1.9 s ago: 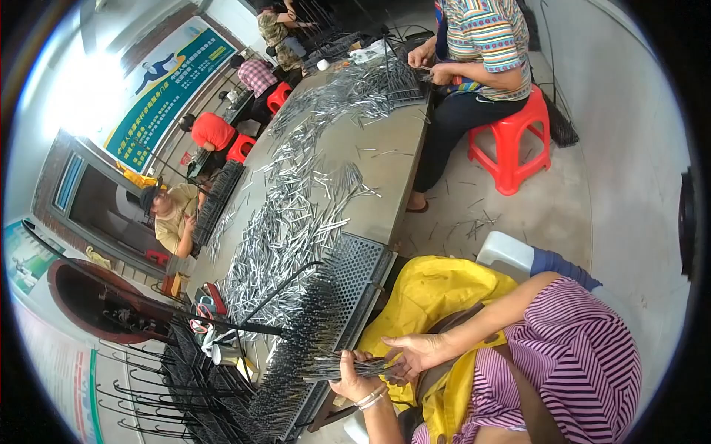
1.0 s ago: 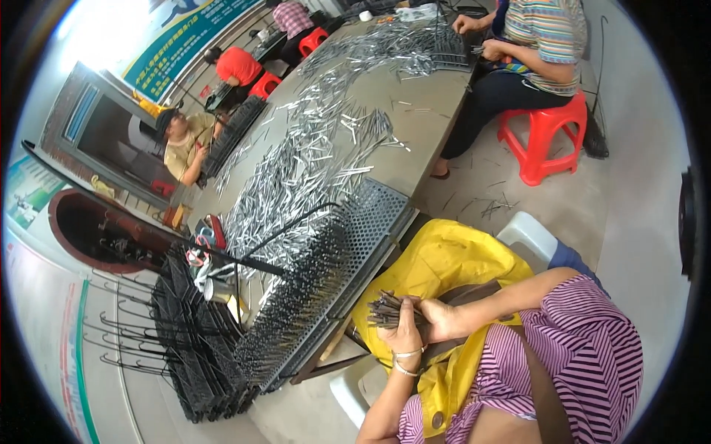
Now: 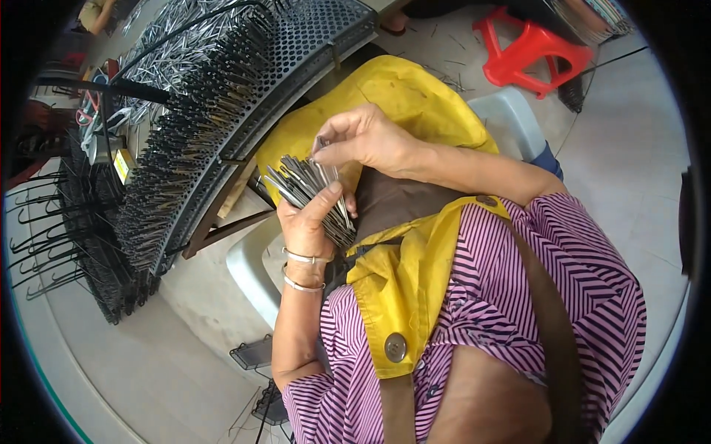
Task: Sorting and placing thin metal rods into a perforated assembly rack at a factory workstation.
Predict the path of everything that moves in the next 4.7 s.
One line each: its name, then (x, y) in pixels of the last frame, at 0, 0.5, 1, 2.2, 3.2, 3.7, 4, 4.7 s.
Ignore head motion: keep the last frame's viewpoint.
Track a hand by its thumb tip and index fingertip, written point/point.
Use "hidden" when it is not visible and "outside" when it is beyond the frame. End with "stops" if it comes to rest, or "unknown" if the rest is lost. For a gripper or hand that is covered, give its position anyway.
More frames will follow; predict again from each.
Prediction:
small bunch of thin metal rods: (331, 178) (338, 149) (277, 40) hidden hidden hidden hidden hidden
small bunch of thin metal rods: hidden hidden hidden hidden (296, 42) (273, 42) (271, 44) (247, 78)
right hand: (320, 159)/(313, 154) (331, 125)/(327, 120) (281, 19)/(275, 15) (305, 146)/(308, 131) (300, 17)/(300, 19) (267, 26)/(270, 20) (267, 30)/(268, 24) (241, 71)/(249, 64)

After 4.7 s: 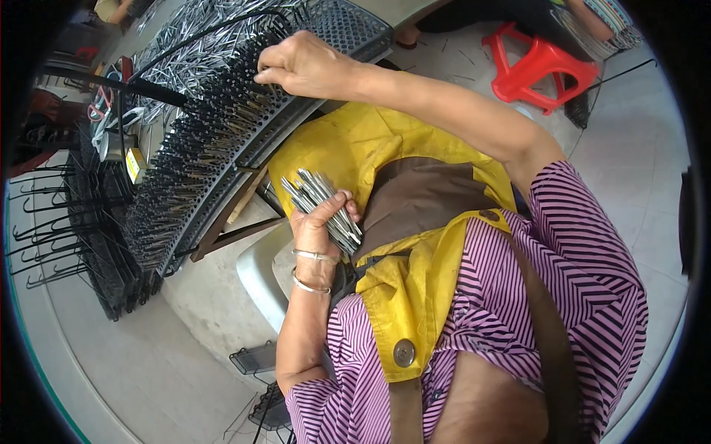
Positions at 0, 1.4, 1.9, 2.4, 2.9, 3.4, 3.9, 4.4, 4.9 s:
large bundle of thin metal rods: (323, 210) (332, 191) (349, 137) (354, 146) (355, 151) (357, 157) (355, 158) (352, 159) (362, 156)
small bunch of thin metal rods: hidden hidden (381, 126) (357, 11) outside outside outside (297, 13) (303, 12)
left hand: (343, 195)/(334, 188) (357, 190)/(354, 183) (379, 131)/(376, 126) (379, 139)/(377, 139) unknown
right hand: (261, 80)/(269, 73) (296, 108)/(319, 94) (362, 109)/(368, 113) outside outside outside outside (284, 5)/(304, 3) (296, 1)/(308, 1)

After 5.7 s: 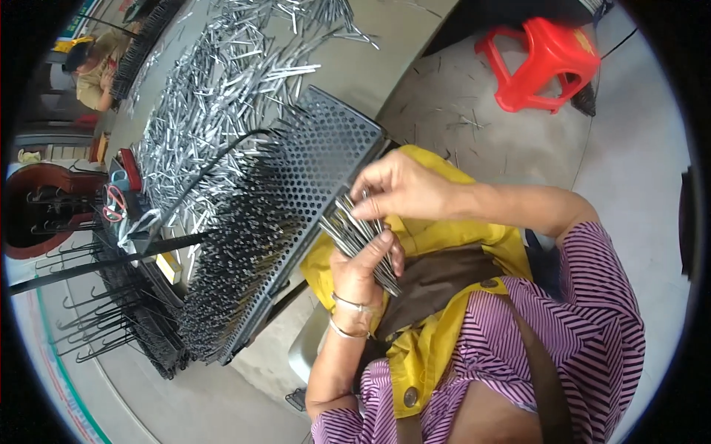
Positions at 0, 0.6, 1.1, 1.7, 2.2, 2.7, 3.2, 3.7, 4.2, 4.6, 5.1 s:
large bundle of thin metal rods: (361, 243) (358, 236) (371, 247) (371, 250) (370, 252) (362, 252) (363, 262) (364, 267) stops
small bunch of thin metal rods: hidden (385, 208) (346, 71) (300, 68) (288, 97) hidden hidden hidden hidden hidden hidden
small bunch of thin metal rods: hidden hidden hidden hidden hidden hidden (379, 235) (330, 120) (286, 105) (283, 122) (268, 132)
left hand: (387, 234)/(383, 227) (379, 222)/(382, 210) (391, 236)/(393, 236) unknown
right hand: (359, 217)/(357, 214) (368, 195)/(368, 188) (340, 45)/(341, 47) (284, 63)/(282, 60) (272, 94)/(271, 89) (309, 116)/(318, 107) (365, 232)/(372, 234) (327, 97)/(330, 103) (277, 107)/(275, 105) (272, 122)/(271, 117) (262, 130)/(265, 119)

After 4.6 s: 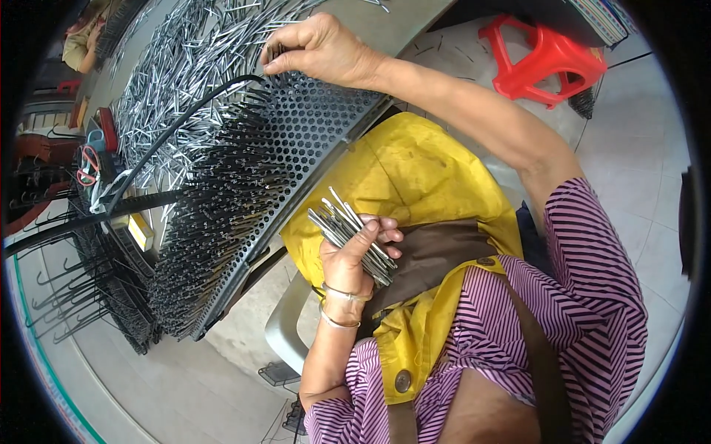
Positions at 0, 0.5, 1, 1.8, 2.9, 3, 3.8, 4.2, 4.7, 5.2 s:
large bundle of thin metal rods: (352, 238) (349, 240) (349, 240) (357, 241) (356, 220) (356, 220) (371, 252) (366, 251) (367, 249) (360, 246)
small bunch of thin metal rods: (278, 71) (259, 83) (262, 80) hidden hidden hidden hidden hidden hidden hidden
small bunch of thin metal rods: hidden hidden hidden hidden (373, 177) (376, 176) (305, 38) (288, 55) (265, 75) (256, 88)
left hand: (372, 224)/(375, 217) (370, 224)/(372, 219) (371, 226)/(371, 221) (379, 231)/(380, 224) (383, 204)/(387, 195) (381, 202)/(386, 193) (396, 252)/(395, 242) (389, 246)/(390, 240) (391, 244)/(389, 239) (382, 238)/(382, 233)
right hand: (266, 70)/(265, 65) (252, 79)/(257, 68) (250, 68)/(272, 65) (225, 82)/(235, 57) (365, 177)/(363, 180) (368, 171)/(367, 176) (299, 27)/(299, 12) (281, 45)/(276, 31) (279, 55)/(283, 56) (270, 72)/(266, 68)

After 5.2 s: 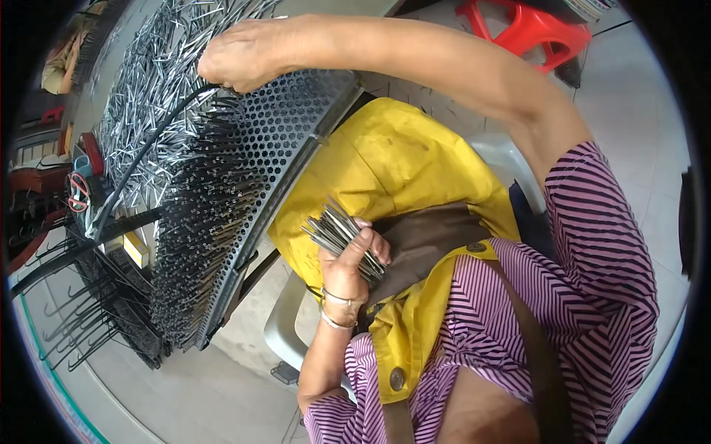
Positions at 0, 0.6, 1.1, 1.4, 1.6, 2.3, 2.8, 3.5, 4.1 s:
large bundle of thin metal rods: (345, 241) (336, 222) (334, 220) (332, 223) (338, 228) hidden hidden hidden hidden
small bunch of thin metal rods: hidden (339, 181) (360, 182) (329, 71) (295, 21) (284, 24) (276, 27) (267, 43) (242, 65)
left hand: (367, 231)/(367, 225) (366, 207)/(366, 192) (361, 201)/(360, 191) (354, 206)/(357, 198) (363, 212)/(366, 206) unknown
right hand: (234, 76)/(230, 73) (321, 167)/(332, 175) (343, 156)/(346, 154) (323, 37)/(324, 39) outside unknown

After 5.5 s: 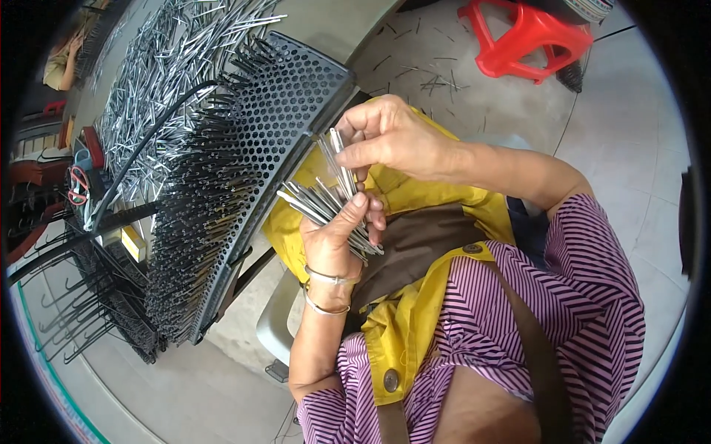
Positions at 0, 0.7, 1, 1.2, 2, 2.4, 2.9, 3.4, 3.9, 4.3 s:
large bundle of thin metal rods: (331, 218) (332, 215) (345, 234) (349, 239) (346, 236) (343, 234) (341, 229) (339, 225) (337, 223) hidden
small bunch of thin metal rods: (340, 163) (355, 131) (321, 13) (285, 11) (244, 46) (256, 38) (252, 46) (261, 36) (243, 49) (247, 44)
left hand: (360, 195)/(362, 182) (345, 193)/(354, 193) (361, 223)/(362, 214) (366, 228)/(368, 218) (364, 225)/(368, 219) (361, 221)/(365, 215) unknown
right hand: (337, 160)/(336, 158) (349, 105)/(338, 89) outside outside (235, 37)/(251, 29) (242, 31)/(239, 25) (240, 35)/(235, 30) (251, 24)/(238, 23) (245, 36)/(240, 33) (243, 30)/(234, 28)

